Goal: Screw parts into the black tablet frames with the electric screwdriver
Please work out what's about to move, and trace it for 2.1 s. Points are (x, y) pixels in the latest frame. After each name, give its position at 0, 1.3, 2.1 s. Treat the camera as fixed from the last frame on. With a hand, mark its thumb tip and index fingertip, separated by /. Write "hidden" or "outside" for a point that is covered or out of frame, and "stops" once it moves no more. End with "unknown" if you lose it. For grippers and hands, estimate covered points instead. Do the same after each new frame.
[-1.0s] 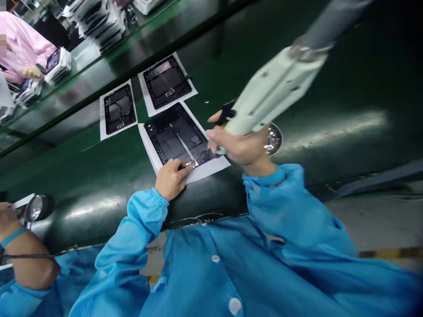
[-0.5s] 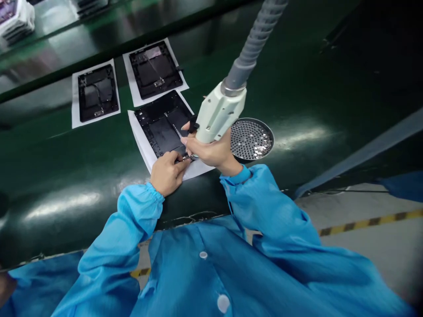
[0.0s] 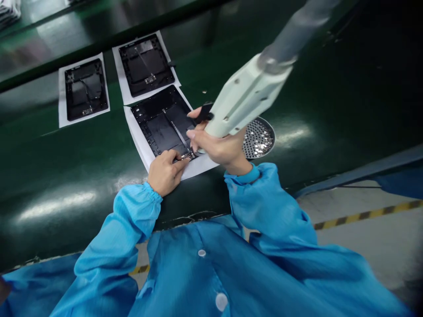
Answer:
pale green electric screwdriver: (245, 99) (284, 82) (213, 110)
left hand: (187, 164)/(188, 160) (179, 161)/(177, 154) (185, 163)/(184, 155)
right hand: (184, 130)/(191, 118) (231, 109)/(237, 101) (172, 136)/(180, 131)

